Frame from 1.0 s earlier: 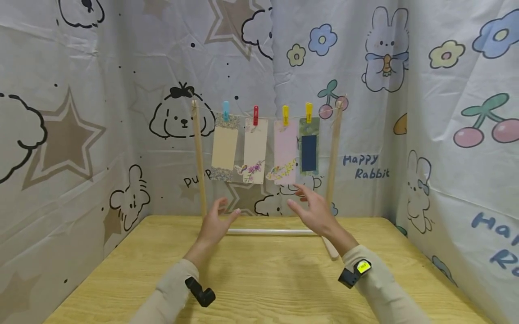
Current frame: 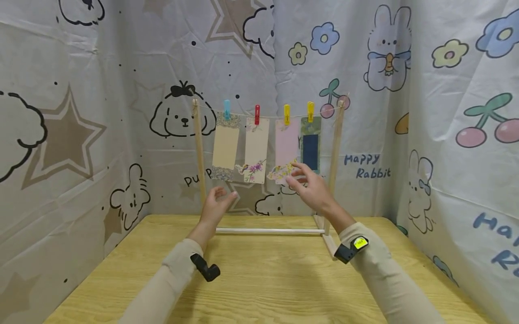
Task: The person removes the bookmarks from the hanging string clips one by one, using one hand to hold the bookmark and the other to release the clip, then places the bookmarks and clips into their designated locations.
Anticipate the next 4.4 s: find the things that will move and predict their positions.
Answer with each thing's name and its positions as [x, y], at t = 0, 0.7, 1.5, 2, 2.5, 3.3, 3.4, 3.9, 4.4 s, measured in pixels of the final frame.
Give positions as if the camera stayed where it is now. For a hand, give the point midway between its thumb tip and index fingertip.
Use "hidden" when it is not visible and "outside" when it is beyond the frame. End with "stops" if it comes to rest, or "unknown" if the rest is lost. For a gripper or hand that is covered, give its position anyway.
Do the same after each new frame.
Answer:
left hand: [230, 188] [226, 183] [225, 178] [222, 176] stops
right hand: [288, 170] [287, 162] [286, 155] [281, 154] [280, 153] [275, 153] [275, 153] [273, 151] [269, 147]

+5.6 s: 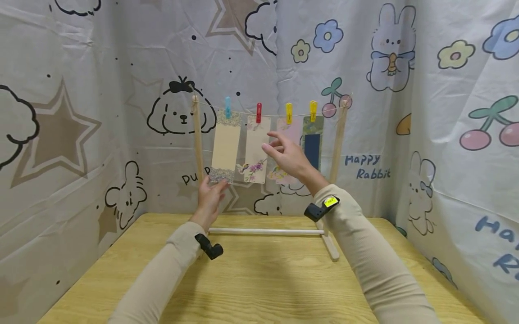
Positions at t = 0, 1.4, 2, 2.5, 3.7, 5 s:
right hand: [264, 140] [255, 127] [249, 122] [240, 111] [235, 104] [233, 106]

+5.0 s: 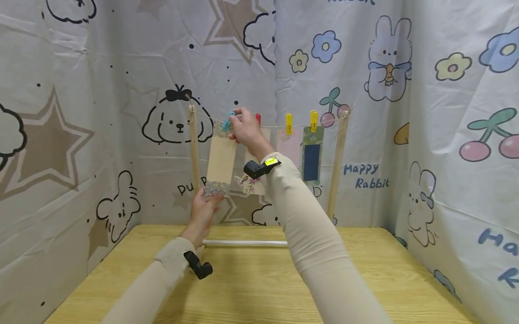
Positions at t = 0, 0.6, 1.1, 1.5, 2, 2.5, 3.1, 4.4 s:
right hand: [231, 116] [234, 117] [234, 117] [235, 117] [238, 115] [239, 112] [242, 110] [240, 118]

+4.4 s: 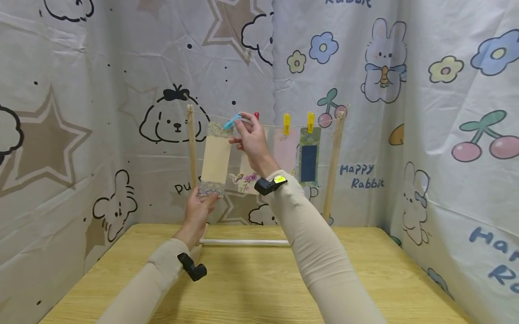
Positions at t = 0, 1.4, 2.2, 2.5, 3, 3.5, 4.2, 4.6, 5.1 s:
cream bookmark with gray floral ends: [216, 159] [214, 166] [214, 172] [214, 173] [216, 179] [216, 185] [216, 191] [216, 197] [217, 201]
light blue clothespin: [232, 122] [240, 134] [246, 142] [245, 146] [251, 152] [257, 157] [263, 164] [267, 169] [270, 177]
left hand: [215, 189] [213, 195] [214, 200] [212, 202] [210, 207] [213, 213] [214, 220] [215, 225] [215, 231]
right hand: [238, 118] [245, 130] [251, 137] [250, 141] [256, 147] [262, 152] [267, 159] [271, 164] [274, 171]

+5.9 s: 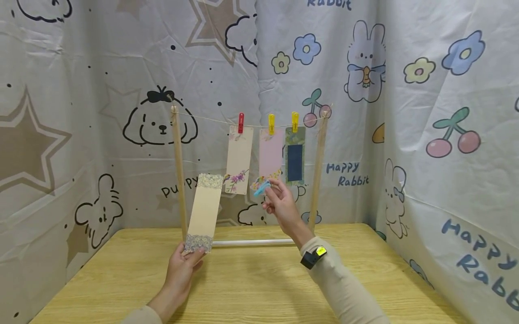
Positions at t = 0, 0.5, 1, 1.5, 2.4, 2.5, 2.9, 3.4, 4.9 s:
cream bookmark with gray floral ends: [204, 212] [204, 215] [203, 220] [202, 222] [201, 229] [201, 230] [200, 232] [201, 235] [197, 264]
light blue clothespin: [261, 189] [264, 193] [265, 198] [267, 205] [274, 214] [274, 214] [275, 217] [276, 220] [288, 231]
left hand: [203, 241] [202, 245] [200, 248] [199, 251] [196, 260] [196, 260] [195, 262] [191, 261] [190, 280]
right hand: [266, 183] [268, 187] [268, 193] [270, 199] [277, 208] [277, 208] [278, 210] [278, 213] [289, 225]

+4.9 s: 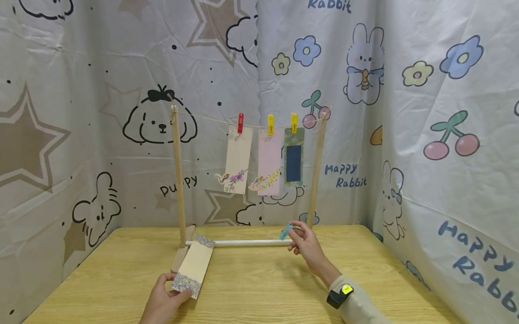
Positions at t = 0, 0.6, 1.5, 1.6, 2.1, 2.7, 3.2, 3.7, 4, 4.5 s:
cream bookmark with gray floral ends: [195, 263] [193, 263] [198, 273] [199, 277] [199, 279] stops
light blue clothespin: [286, 231] [291, 234] [291, 235] [291, 236] [291, 239] [291, 245] [290, 250] [288, 250] stops
left hand: [187, 279] [187, 283] [184, 288] [184, 289] [189, 291] [192, 294] stops
right hand: [287, 225] [293, 227] [291, 229] [291, 229] [291, 231] [288, 237] [287, 240] [285, 244] [285, 245] [285, 251]

